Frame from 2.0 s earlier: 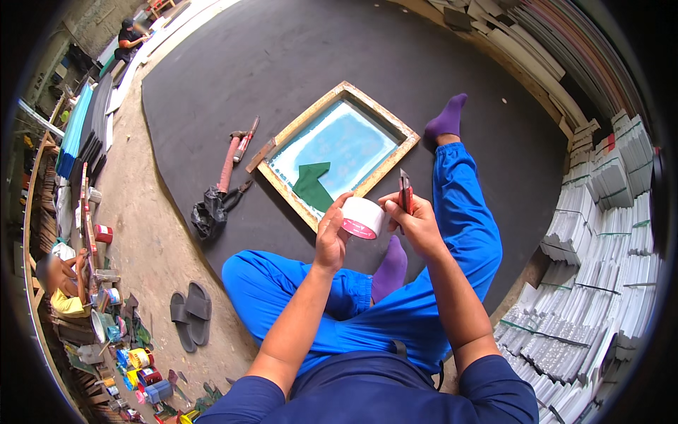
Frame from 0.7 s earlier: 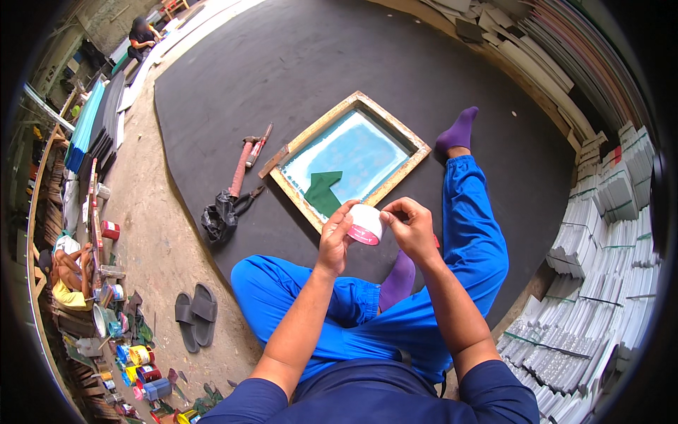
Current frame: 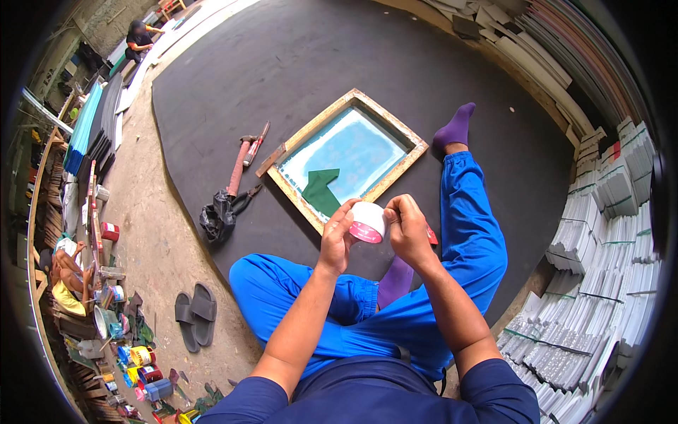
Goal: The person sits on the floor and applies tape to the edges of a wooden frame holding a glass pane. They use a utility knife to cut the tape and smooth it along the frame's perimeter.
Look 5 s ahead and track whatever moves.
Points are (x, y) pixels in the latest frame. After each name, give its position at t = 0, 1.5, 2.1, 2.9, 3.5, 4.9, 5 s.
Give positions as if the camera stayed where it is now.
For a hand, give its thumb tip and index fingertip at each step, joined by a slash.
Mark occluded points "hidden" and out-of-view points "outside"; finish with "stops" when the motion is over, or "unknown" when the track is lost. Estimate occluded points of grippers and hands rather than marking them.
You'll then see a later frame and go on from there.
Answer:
left hand: (349, 211)/(358, 199) (352, 213)/(352, 195) (353, 216)/(351, 196) (352, 230)/(349, 204) (352, 239)/(353, 209) (359, 247)/(349, 221) (360, 247)/(349, 222)
right hand: (389, 210)/(392, 210) (378, 225)/(384, 212) (385, 220)/(388, 218) (387, 219)/(384, 206) (387, 226)/(377, 226) (387, 228)/(388, 216) (386, 228)/(387, 218)

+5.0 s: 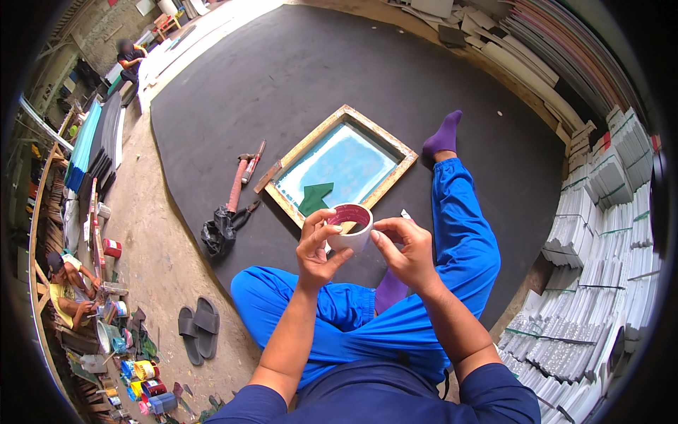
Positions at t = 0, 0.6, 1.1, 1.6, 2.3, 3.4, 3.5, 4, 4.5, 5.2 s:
white tape roll with red core: (350, 227) (347, 228) (351, 229) (355, 239) (346, 228) (353, 230) (355, 234) (360, 246) (350, 231) (353, 233)
left hand: (353, 254)/(342, 230) (353, 257)/(345, 240) (353, 260)/(341, 239) (353, 266)/(343, 243) (349, 257)/(337, 239) (355, 258)/(347, 238) (354, 263)/(346, 240) (351, 269)/(345, 243) (353, 259)/(344, 241) (355, 260)/(349, 244)
right hand: (376, 234)/(377, 225) (376, 235)/(379, 234) (374, 236)/(372, 222) (381, 241)/(373, 230) (370, 234)/(372, 229) (378, 234)/(377, 224) (377, 239)/(374, 228) (382, 243)/(376, 237) (376, 240)/(376, 234) (381, 236)/(384, 239)

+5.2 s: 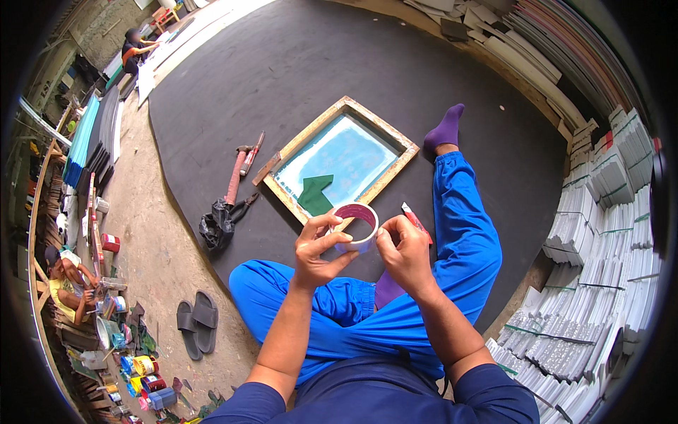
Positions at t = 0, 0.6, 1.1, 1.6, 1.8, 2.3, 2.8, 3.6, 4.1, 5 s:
white tape roll with red core: (354, 227) (353, 224) (356, 226) (353, 224) (354, 225) (356, 230) (353, 226) (354, 245) stops
left hand: (356, 254)/(350, 238) (356, 250)/(350, 235) (358, 251)/(351, 236) (356, 251)/(350, 236) (356, 251)/(349, 238) (353, 253)/(346, 233) (351, 250)/(340, 232) (343, 241)/(342, 234) (350, 245)/(347, 238) (346, 241)/(345, 236)
right hand: (382, 230)/(385, 233) (380, 229)/(379, 225) (384, 229)/(385, 229) (381, 229)/(381, 227) (381, 228)/(383, 228) (388, 225)/(388, 229) (374, 230)/(378, 218) (366, 254)/(365, 236) (372, 256)/(373, 253) (368, 254)/(367, 247)

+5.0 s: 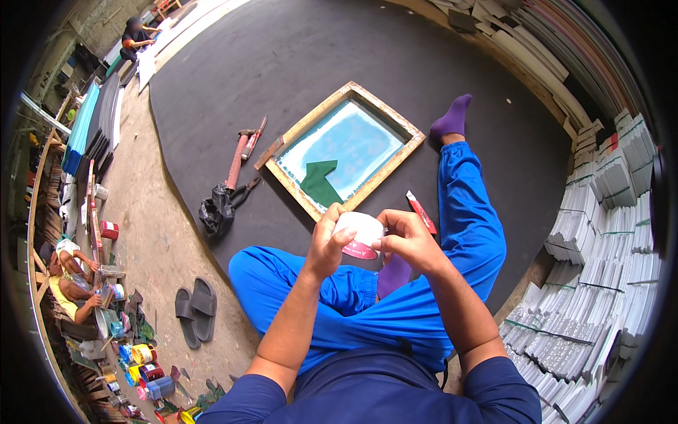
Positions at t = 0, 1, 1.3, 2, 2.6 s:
white tape roll with red core: (359, 235) (348, 224) stops
left hand: (351, 228)/(349, 224) (357, 223)/(333, 219) (359, 224)/(335, 221) (360, 224)/(337, 221) (353, 228)/(336, 227)
right hand: (373, 243)/(372, 235) (375, 236)/(380, 234) (377, 233)/(382, 231) (378, 228)/(382, 228) (384, 217)/(384, 222)

